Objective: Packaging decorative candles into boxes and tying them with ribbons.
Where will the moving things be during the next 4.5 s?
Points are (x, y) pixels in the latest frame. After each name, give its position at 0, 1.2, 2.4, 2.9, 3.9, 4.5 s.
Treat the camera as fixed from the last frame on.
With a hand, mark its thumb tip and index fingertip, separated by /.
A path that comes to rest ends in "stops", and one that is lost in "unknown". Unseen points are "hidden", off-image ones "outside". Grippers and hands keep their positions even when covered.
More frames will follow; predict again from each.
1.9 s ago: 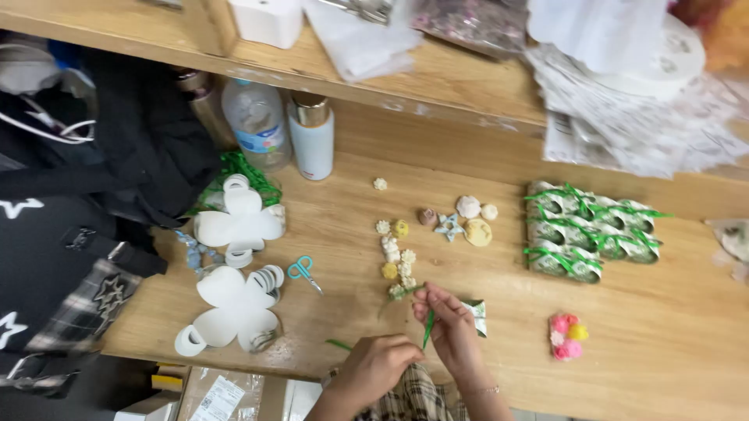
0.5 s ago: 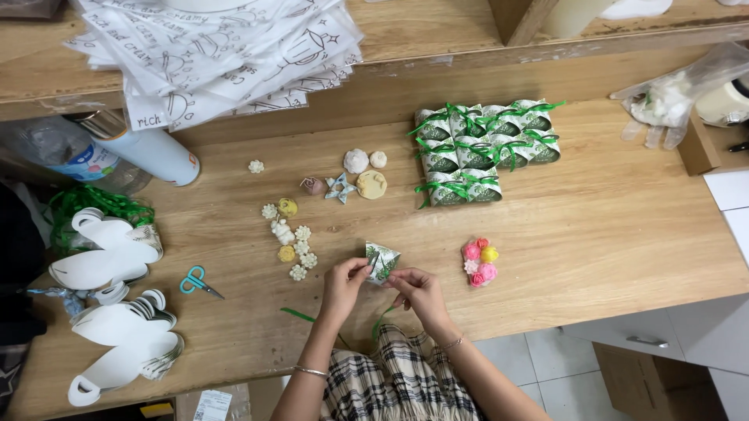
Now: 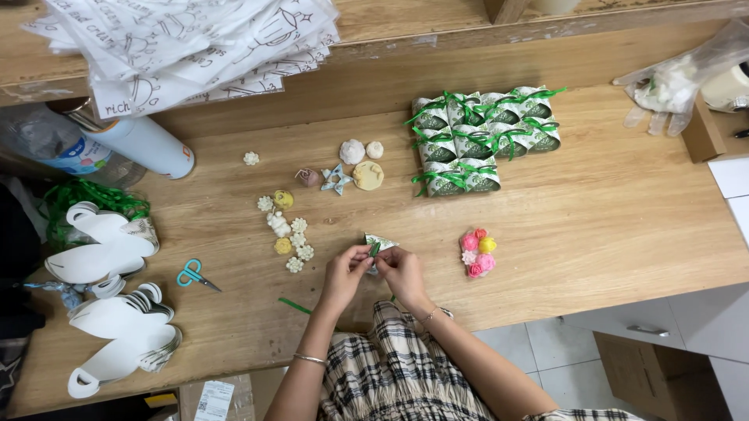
green and white patterned gift box: (377, 253) (353, 269) stops
green ribbon: (374, 249) (372, 253) (392, 222) (357, 240) (348, 265) (364, 283)
left hand: (371, 260)/(371, 246) (325, 248)/(326, 253) (355, 235)/(358, 226) (371, 242)/(369, 224) (360, 257)/(359, 255) (360, 267)/(366, 271)
right hand: (378, 259)/(378, 259) (416, 264)/(406, 259) (400, 231)/(389, 226) (370, 245)/(372, 258) (367, 262)/(367, 255) (368, 280)/(366, 275)

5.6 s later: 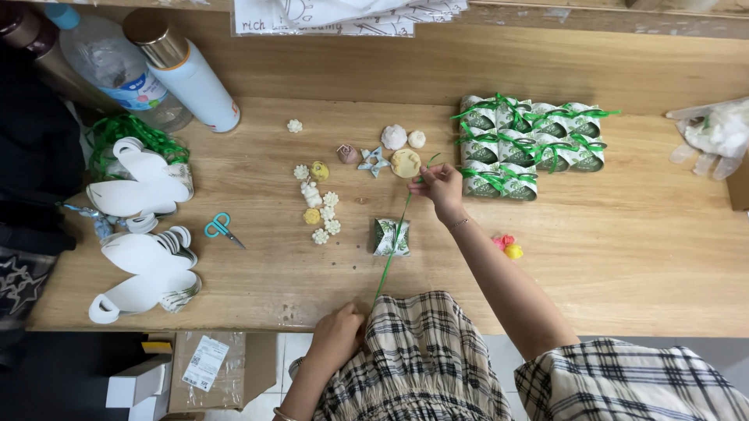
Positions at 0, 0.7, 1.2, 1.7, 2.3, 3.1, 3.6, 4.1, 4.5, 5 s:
green and white patterned gift box: (391, 237) (391, 237) (380, 234) (372, 235) (364, 237) (364, 237) (364, 237) (363, 240) (355, 241) (355, 241)
green ribbon: (396, 237) (381, 227) (388, 234) (371, 245) (365, 238) (363, 239) (359, 255) (361, 246) (362, 251) (353, 247)
left hand: (349, 334)/(357, 328) (304, 287)/(305, 279) (372, 253)/(362, 247) (360, 244)/(371, 239) (363, 242)/(361, 239) (365, 248)/(357, 247) (364, 246)/(357, 244) (356, 243)/(354, 242) (357, 249)/(361, 251) (337, 259)/(337, 263)
right hand: (424, 167)/(429, 171) (453, 197)/(462, 190) (403, 242)/(403, 222) (385, 251)/(383, 249) (379, 230)/(372, 224) (364, 246)/(363, 245) (366, 254)/(362, 243) (375, 243)/(375, 225) (365, 253)/(366, 249) (374, 236)/(376, 238)

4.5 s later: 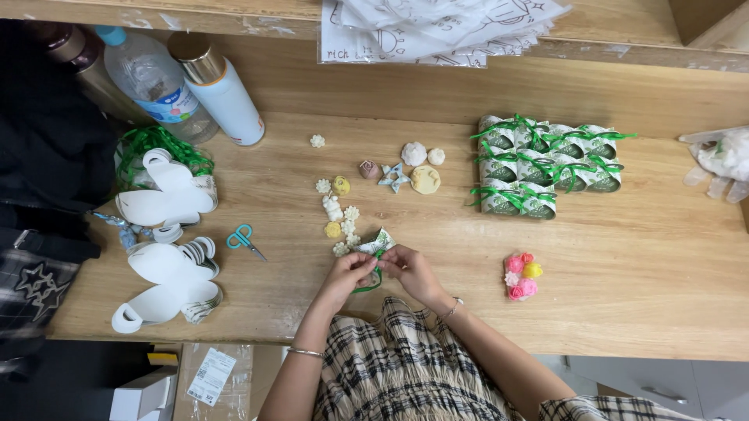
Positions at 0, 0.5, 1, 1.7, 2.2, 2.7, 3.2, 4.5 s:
green and white patterned gift box: (374, 250) (374, 250) (374, 250) (377, 250) (486, 255) (582, 213) (558, 200) (563, 236)
green ribbon: (377, 263) (368, 259) (363, 256) (370, 262) (484, 257) (583, 207) (553, 194) (563, 229)
left hand: (372, 260)/(375, 262) (352, 271)/(352, 275) (342, 265)/(341, 270) (332, 296)/(337, 297) (335, 294)/(335, 294) (338, 310)/(339, 310) (360, 328)/(357, 329) (443, 50)/(437, 41)
right hand: (381, 265)/(382, 261) (389, 248)/(391, 250) (388, 245)/(391, 242) (389, 251)/(376, 239) (518, 261)/(506, 248) (604, 207)/(597, 201) (568, 188)/(571, 188) (485, 12)/outside

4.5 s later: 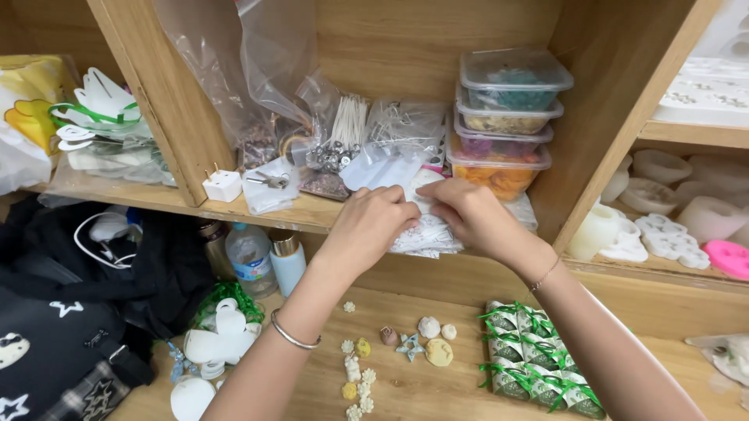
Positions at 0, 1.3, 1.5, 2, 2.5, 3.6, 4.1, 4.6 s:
small printed translucent bag: (419, 210) (413, 210) (413, 209) (415, 209) (371, 210) outside outside outside
left hand: (415, 225)/(413, 221) (388, 219)/(401, 210) (389, 222)/(397, 220) (402, 221)/(394, 217) (322, 190)/(323, 192) outside outside (234, 368)/(232, 359)
right hand: (435, 210)/(424, 193) (425, 197)/(426, 188) (424, 195)/(427, 187) (424, 193)/(426, 184) (429, 207)/(430, 197) outside/(372, 393) (378, 407)/(370, 412) outside

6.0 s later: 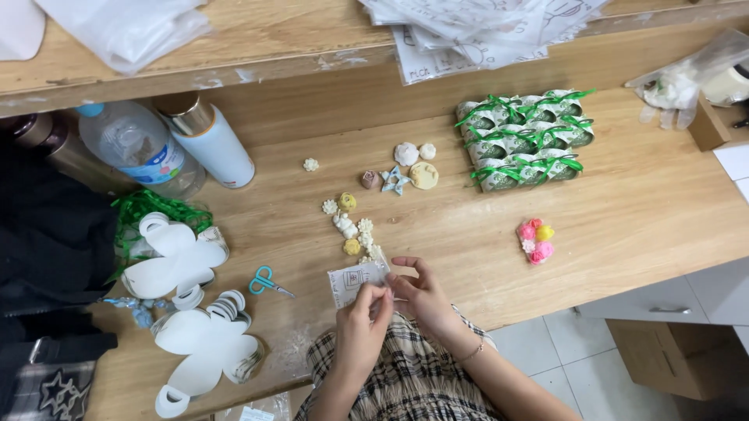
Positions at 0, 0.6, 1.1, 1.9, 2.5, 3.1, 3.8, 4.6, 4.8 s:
small printed translucent bag: (358, 282) (393, 266) (398, 267) (418, 290) (417, 316) (427, 299) (429, 282) (424, 234) (426, 234)
round pale yellow candle: (424, 177) (424, 177) (424, 177) (424, 177) (418, 172) (447, 170) (465, 182) (448, 264) (441, 263)
left hand: (390, 295)/(384, 297) (413, 283)/(420, 264) (435, 285)/(436, 279) (423, 314)/(418, 307) (433, 341)/(423, 323) (436, 322)/(433, 310) (436, 314)/(431, 296) (422, 257)/(402, 220) (421, 259)/(399, 221)
right hand: (395, 276)/(393, 263) (426, 267)/(428, 250) (431, 279)/(420, 276) (451, 300)/(429, 292) (417, 186)/(433, 156) (456, 175)/(460, 157) (510, 168)/(476, 145) (474, 239)/(446, 246) (464, 240)/(437, 244)

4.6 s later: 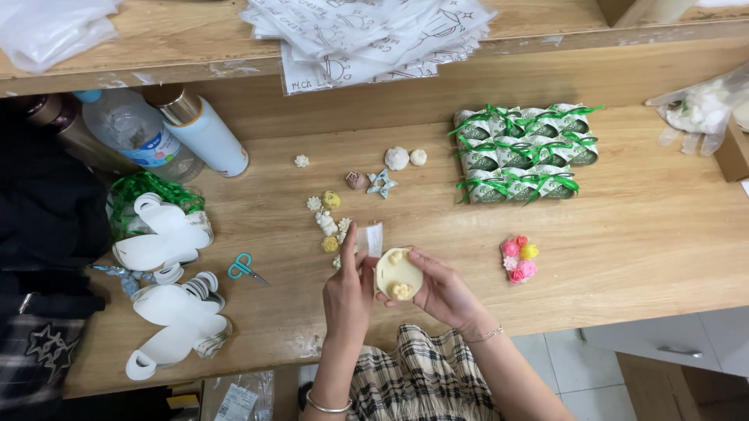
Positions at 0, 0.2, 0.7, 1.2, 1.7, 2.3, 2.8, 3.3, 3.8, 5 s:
small printed translucent bag: (371, 241) (372, 242) (378, 250) (392, 238) (399, 229) (399, 235) (396, 243) (387, 242) (387, 243) (413, 228)
round pale yellow candle: (399, 274) (393, 272) (387, 261) (396, 249) (403, 231) (402, 241) (400, 242) (392, 239) (393, 239) (411, 235)
left hand: (369, 264)/(349, 225) (366, 265)/(343, 225) (363, 255)/(362, 245) (380, 247)/(378, 236) (389, 242)/(389, 234) (398, 248)/(396, 236) (375, 238)/(357, 222) (386, 249)/(372, 233) (396, 258)/(378, 233) (391, 225)/(386, 197)
right hand: (417, 253)/(389, 256) (406, 252)/(383, 252) (392, 271)/(386, 248) (392, 272)/(392, 236) (402, 251)/(407, 230) (416, 245)/(412, 239) (428, 236)/(421, 236) (440, 247)/(415, 232) (414, 251)/(413, 229) (441, 204)/(434, 209)

